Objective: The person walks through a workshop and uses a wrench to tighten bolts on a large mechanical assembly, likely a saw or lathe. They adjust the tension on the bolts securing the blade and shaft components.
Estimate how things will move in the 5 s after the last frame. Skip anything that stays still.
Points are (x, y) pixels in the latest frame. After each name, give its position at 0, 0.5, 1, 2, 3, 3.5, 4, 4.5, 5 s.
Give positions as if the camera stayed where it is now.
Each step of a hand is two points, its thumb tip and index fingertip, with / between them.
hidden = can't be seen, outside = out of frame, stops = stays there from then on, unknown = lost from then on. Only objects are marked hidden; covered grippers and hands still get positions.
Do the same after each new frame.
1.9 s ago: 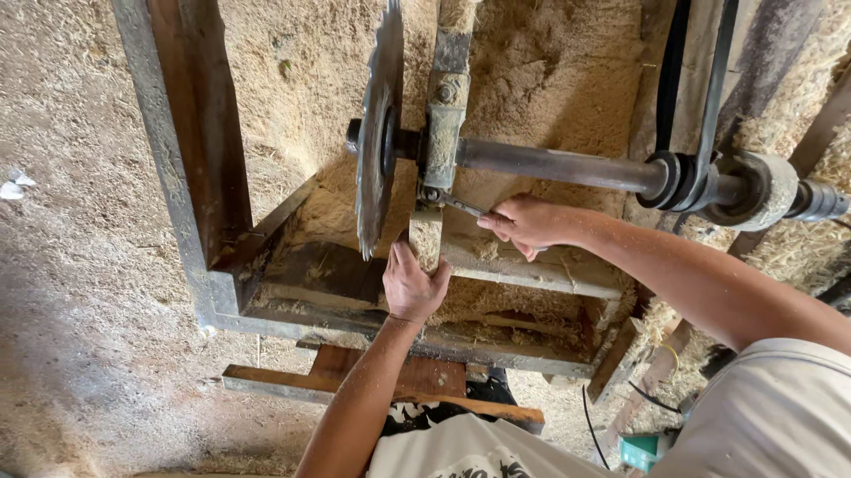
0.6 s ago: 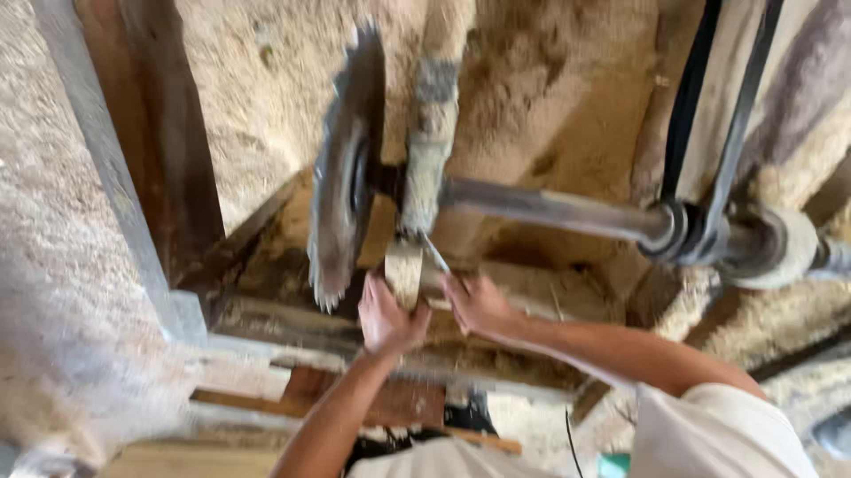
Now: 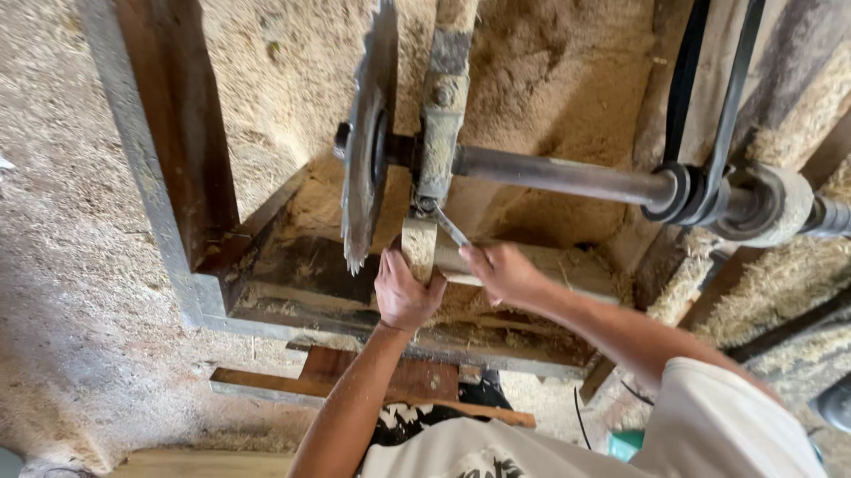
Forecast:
silver combination wrench: (460, 239) (477, 213) (475, 224) (459, 234) (481, 214) (481, 212) (481, 221) (479, 218) (469, 231)
right hand: (467, 252)/(471, 273) (493, 223)/(511, 238) (488, 235)/(492, 242) (464, 241)/(464, 260) (491, 225)/(498, 224) (492, 223)/(505, 232) (493, 232)/(495, 236) (486, 228)/(494, 240) (470, 242)/(477, 257)

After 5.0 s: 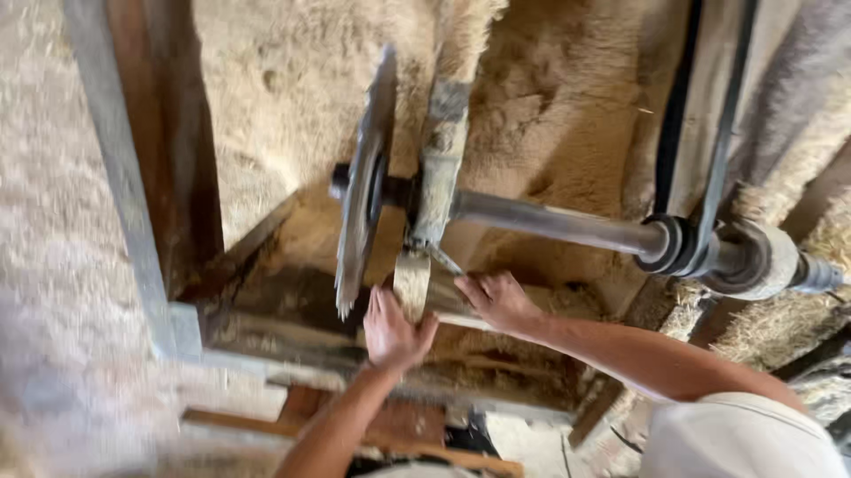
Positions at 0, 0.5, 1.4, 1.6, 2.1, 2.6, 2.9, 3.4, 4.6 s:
silver combination wrench: (455, 270) (456, 287) (464, 255) (464, 255) (461, 258) (449, 277) (468, 275) (465, 252) (484, 263)
left hand: (430, 303)/(393, 281) (431, 312)/(395, 292) (423, 307)/(397, 295) (424, 305)/(396, 293) (426, 308)/(394, 294) (429, 310)/(399, 299) (427, 310)/(394, 293) (423, 308)/(396, 295) (429, 256)/(390, 236)
right hand: (456, 281)/(463, 296) (462, 290)/(469, 305) (478, 268)/(488, 275) (481, 269)/(475, 270) (470, 269)/(477, 281) (454, 286)/(458, 301) (478, 283)/(498, 307) (479, 263)/(510, 280) (510, 275)/(524, 269)

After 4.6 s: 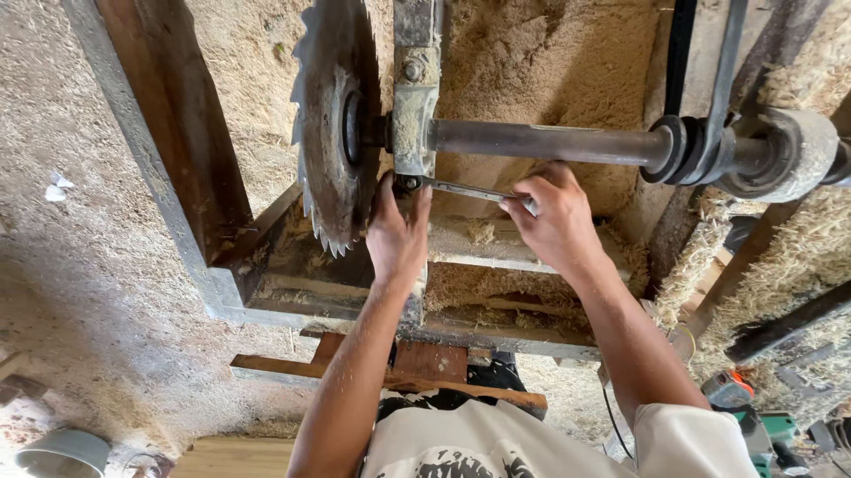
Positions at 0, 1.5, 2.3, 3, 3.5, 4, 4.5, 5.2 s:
silver combination wrench: (476, 193) (475, 208) (469, 201) (450, 226) (446, 219) stops
left hand: (423, 193)/(388, 179) (428, 185)/(402, 193) (494, 238)/(499, 205) (462, 255)/(469, 242) (465, 252)/(476, 237) (462, 246)/(479, 233) (462, 244)/(474, 232) (472, 245)/(479, 237)
right hand: (502, 202)/(518, 194) (529, 218)/(520, 219) (510, 226)/(515, 222) (475, 266)/(480, 258) (474, 259)/(478, 259) (474, 255)/(475, 252) (476, 252)/(475, 248) (492, 253)/(486, 250)

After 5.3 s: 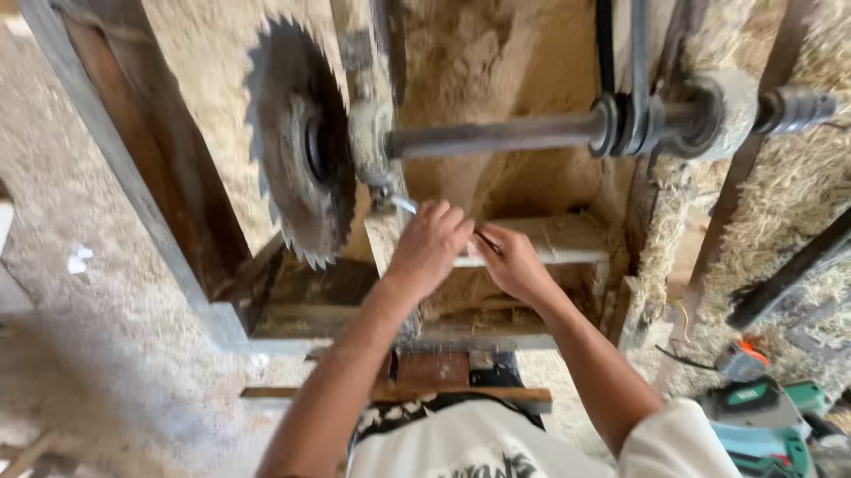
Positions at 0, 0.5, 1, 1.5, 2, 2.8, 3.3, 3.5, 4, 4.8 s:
silver combination wrench: (432, 218) (446, 192) (443, 184) (443, 181) (444, 175) (441, 178) (439, 177) (440, 175) (441, 179) (437, 228)
left hand: (459, 237)/(462, 228) (470, 203)/(474, 181) (469, 187)/(474, 176) (470, 186)/(472, 167) (475, 180)/(473, 158) (468, 181)/(470, 162) (465, 177)/(468, 163) (466, 176)/(469, 161) (473, 195)/(472, 170) (464, 254)/(468, 232)
right hand: (475, 241)/(471, 235) (489, 187)/(486, 194) (489, 178)/(483, 185) (491, 171)/(483, 172) (491, 165)/(484, 161) (485, 167)/(479, 172) (483, 164)/(477, 169) (484, 159)/(478, 163) (499, 156)/(492, 178) (481, 260)/(479, 264)

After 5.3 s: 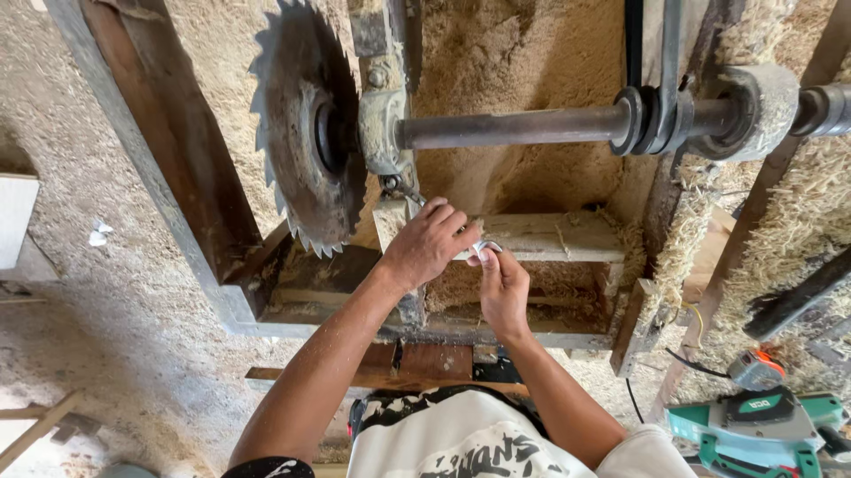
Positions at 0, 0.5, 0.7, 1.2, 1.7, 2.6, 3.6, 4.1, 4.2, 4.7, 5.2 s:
silver combination wrench: (441, 220) (437, 219) (442, 213) (439, 222) (457, 186) (453, 170) (454, 182) (455, 181) (452, 181) (442, 212) (459, 244)
left hand: (461, 234)/(473, 226) (458, 235)/(469, 228) (463, 236)/(472, 228) (460, 232)/(469, 227) (482, 198)/(490, 183) (476, 175)/(486, 157) (500, 198)/(495, 189) (488, 194)/(491, 188) (484, 198)/(490, 190) (469, 227)/(476, 227) (495, 267)/(490, 268)
right hand: (485, 252)/(475, 249) (484, 252)/(472, 257) (486, 249)/(474, 256) (490, 242)/(475, 249) (514, 191)/(501, 194) (510, 161)/(501, 173) (522, 170)/(511, 192) (507, 179)/(510, 178) (506, 186)/(509, 185) (487, 229)/(489, 229) (543, 249)/(549, 225)

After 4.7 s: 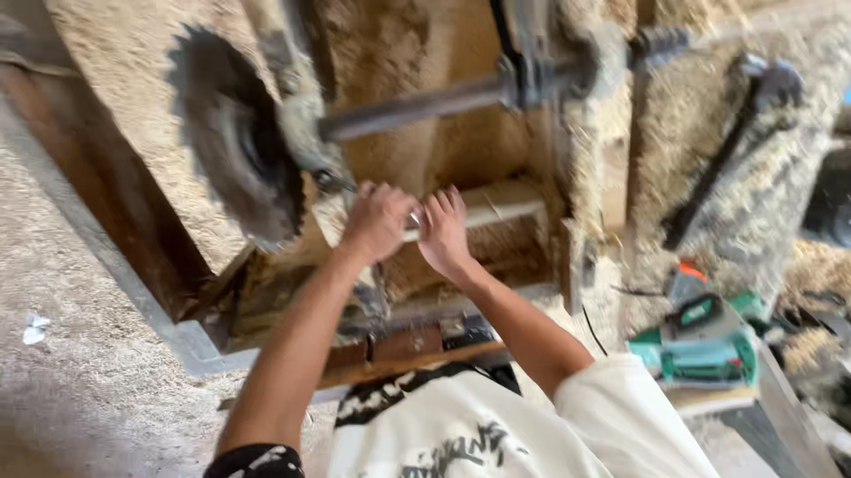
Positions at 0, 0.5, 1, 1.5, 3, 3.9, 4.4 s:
silver combination wrench: (376, 200) (395, 222) (426, 302) (474, 278) (642, 109) (637, 112) (622, 147)
left hand: (404, 209)/(410, 209) (431, 238)/(429, 241) (459, 303)/(460, 298) (513, 283)/(508, 273) (657, 154)/(664, 101) (651, 152)/(658, 102) (636, 170)/(650, 152)
right hand: (421, 210)/(423, 210) (469, 211)/(470, 190) (585, 170)/(592, 156) (627, 207)/(617, 190) (669, 105)/(693, 103) (659, 111)/(683, 111) (646, 166)/(655, 175)

